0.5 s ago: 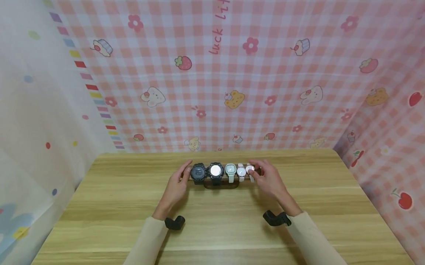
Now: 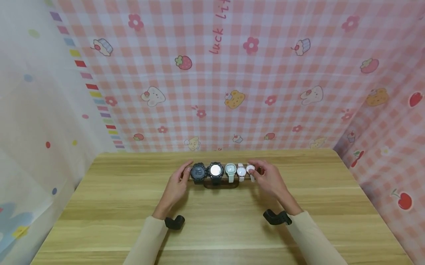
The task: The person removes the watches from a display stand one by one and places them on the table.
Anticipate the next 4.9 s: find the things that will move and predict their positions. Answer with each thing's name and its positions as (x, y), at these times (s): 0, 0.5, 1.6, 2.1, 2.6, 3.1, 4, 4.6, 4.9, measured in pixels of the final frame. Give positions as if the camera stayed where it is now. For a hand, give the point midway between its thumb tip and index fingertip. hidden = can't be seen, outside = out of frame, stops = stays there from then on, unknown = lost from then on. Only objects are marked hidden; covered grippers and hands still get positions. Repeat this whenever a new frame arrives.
small white watch with rose-gold case: (251, 171) (254, 171) (263, 173) (267, 175) (269, 180) (266, 189) (258, 203) stops
right hand: (246, 165) (249, 165) (257, 167) (261, 169) (263, 174) (260, 183) (251, 196) stops

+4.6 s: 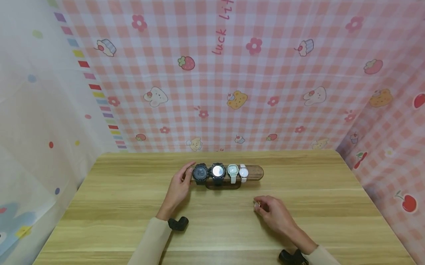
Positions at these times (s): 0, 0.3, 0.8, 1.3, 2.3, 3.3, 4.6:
round watch with pale pink strap: (244, 173) (244, 173) (244, 173) (244, 173) (244, 173) (246, 173) (254, 173)
right hand: (251, 200) (251, 199) (254, 182) (245, 170) (237, 168) (239, 168) (247, 168)

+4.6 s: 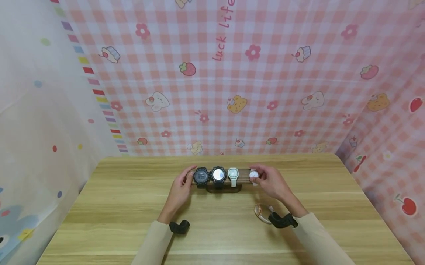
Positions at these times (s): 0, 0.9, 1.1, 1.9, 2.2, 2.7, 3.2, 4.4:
round watch with pale pink strap: (254, 176) (263, 177) (262, 179) (244, 199) (241, 203) (238, 207) (237, 209) (236, 212)
right hand: (247, 171) (256, 172) (255, 174) (238, 193) (235, 197) (232, 200) (230, 203) (229, 208)

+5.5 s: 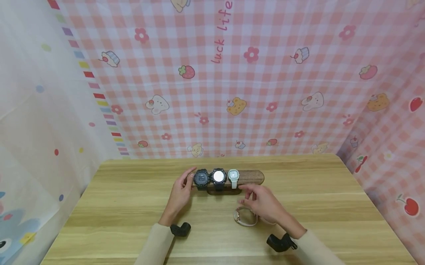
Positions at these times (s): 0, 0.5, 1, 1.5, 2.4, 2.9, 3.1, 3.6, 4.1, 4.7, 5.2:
mint green square watch: (234, 177) (234, 177) (234, 176) (233, 176) (233, 177) (234, 176) (234, 176) (235, 176) (238, 176) (242, 176) (246, 177)
right hand: (236, 192) (237, 176) (232, 171) (230, 172) (230, 172) (231, 172) (231, 172) (232, 171) (234, 171) (239, 172) (243, 172)

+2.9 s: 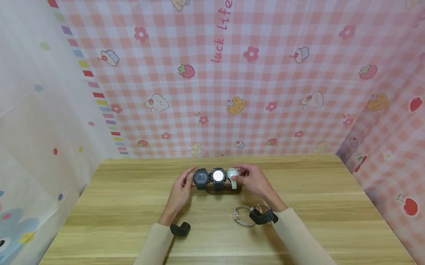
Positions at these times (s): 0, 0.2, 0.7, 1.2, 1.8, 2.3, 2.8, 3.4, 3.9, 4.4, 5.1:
mint green square watch: (233, 176) (233, 176) (234, 176) (237, 176) (242, 176) (246, 176) (250, 176) (253, 175) (262, 175) (256, 176) (229, 192)
right hand: (230, 171) (230, 171) (231, 171) (234, 171) (238, 172) (242, 172) (247, 172) (250, 172) (257, 170) (252, 173) (225, 189)

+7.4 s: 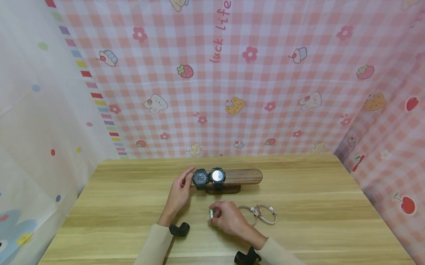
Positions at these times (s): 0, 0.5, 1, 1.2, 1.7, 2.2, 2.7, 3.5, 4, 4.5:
black sports watch with dark face: (200, 178) (200, 178) (200, 178) (200, 178) (200, 178) (200, 178) (200, 178) (200, 177) (194, 178) (187, 178)
left hand: (194, 169) (194, 169) (194, 169) (194, 169) (194, 169) (193, 168) (190, 167) (203, 175) (199, 175) (192, 175)
right hand: (208, 213) (216, 195) (241, 172) (244, 170) stops

